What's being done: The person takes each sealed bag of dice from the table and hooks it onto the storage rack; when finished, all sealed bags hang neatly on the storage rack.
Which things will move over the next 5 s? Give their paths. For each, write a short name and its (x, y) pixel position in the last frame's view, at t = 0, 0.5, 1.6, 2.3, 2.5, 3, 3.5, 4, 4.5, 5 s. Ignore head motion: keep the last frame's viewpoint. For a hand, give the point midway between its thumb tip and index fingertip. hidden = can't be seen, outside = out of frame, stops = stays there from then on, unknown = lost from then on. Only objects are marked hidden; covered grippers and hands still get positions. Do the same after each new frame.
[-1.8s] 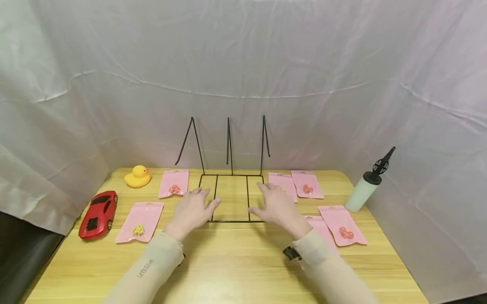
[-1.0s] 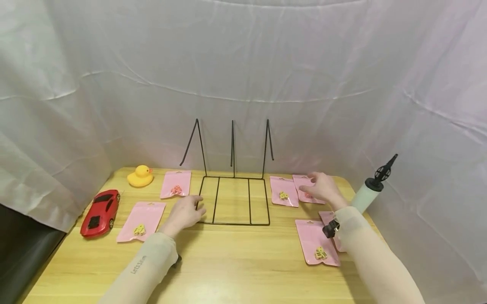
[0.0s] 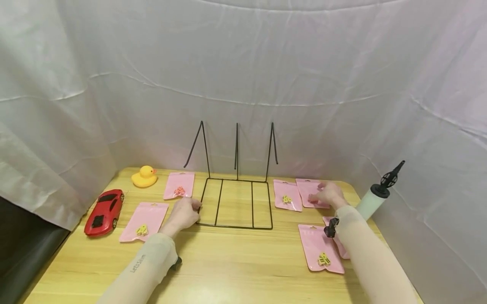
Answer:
pink bag of orange dice: (311, 193) (313, 193) (309, 188) (297, 200) (295, 201) (289, 201) (280, 201) (278, 192) (277, 188) (277, 184)
right hand: (315, 193) (317, 191) (317, 184) (307, 198) (305, 199) (300, 200) (296, 203) (294, 195) (292, 190) (292, 188)

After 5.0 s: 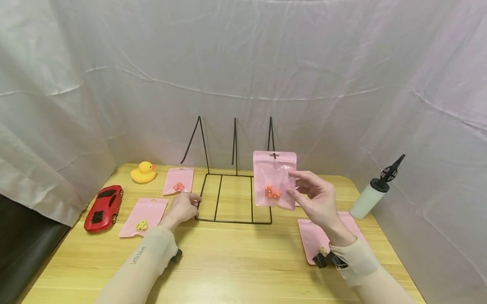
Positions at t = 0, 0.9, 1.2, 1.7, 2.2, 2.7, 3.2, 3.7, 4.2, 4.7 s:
pink bag of orange dice: (275, 179) (274, 170) (273, 165) (272, 158) (272, 152) (271, 150) (271, 146) (271, 142) stops
right hand: (291, 183) (290, 171) (289, 167) (288, 160) (287, 154) (287, 151) (286, 147) (284, 143) (283, 148) (290, 177)

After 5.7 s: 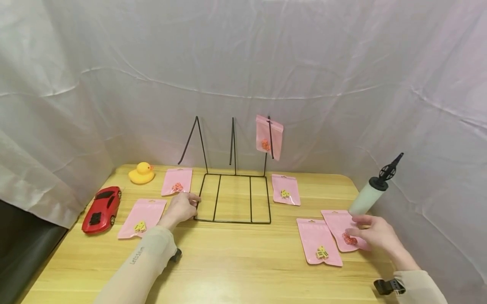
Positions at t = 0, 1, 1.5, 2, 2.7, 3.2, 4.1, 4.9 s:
pink bag of orange dice: (344, 231) (344, 230) (341, 225) (333, 219) (317, 212) (308, 203) (277, 197) (275, 185)
right hand: (351, 224) (353, 224) (351, 218) (345, 214) (328, 207) (318, 200) (293, 194) (291, 184)

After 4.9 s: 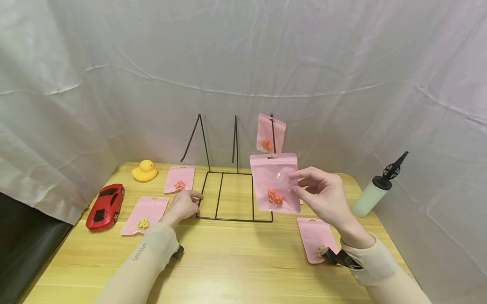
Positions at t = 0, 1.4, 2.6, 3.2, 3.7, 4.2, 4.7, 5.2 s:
pink bag of orange dice: (275, 182) (276, 174) (274, 163) (274, 158) (273, 155) (272, 151) (272, 148) (271, 144)
right hand: (293, 183) (294, 174) (291, 165) (291, 160) (289, 156) (287, 153) (286, 149) (284, 146)

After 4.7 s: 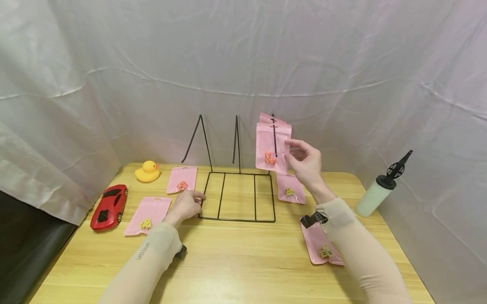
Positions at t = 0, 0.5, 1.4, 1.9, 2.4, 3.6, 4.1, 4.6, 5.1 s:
pink bag of orange dice: (273, 148) (272, 143) (273, 139) stops
pink bag of yellow dice: (320, 241) (320, 241) (320, 241) (320, 241) (320, 241) (314, 234) (308, 226) (295, 220) (276, 207)
right hand: (288, 148) (285, 146) (287, 148) (305, 180) (320, 224) (321, 223) (316, 217) (305, 211) (289, 203)

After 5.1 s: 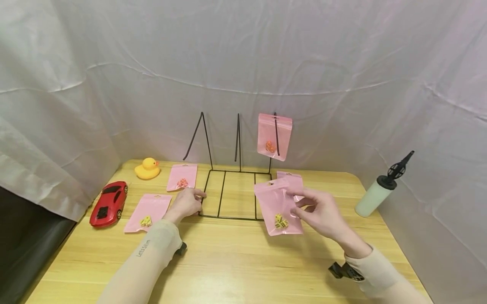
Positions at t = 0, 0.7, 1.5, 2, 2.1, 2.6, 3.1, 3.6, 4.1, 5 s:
pink bag of yellow dice: (279, 206) (255, 199) (238, 189) (236, 185) (237, 185) (237, 181) (237, 177) (238, 173) (238, 169) (238, 162)
right hand: (290, 202) (272, 196) (257, 187) (256, 184) (255, 184) (255, 180) (255, 176) (256, 170) (255, 167) (255, 159)

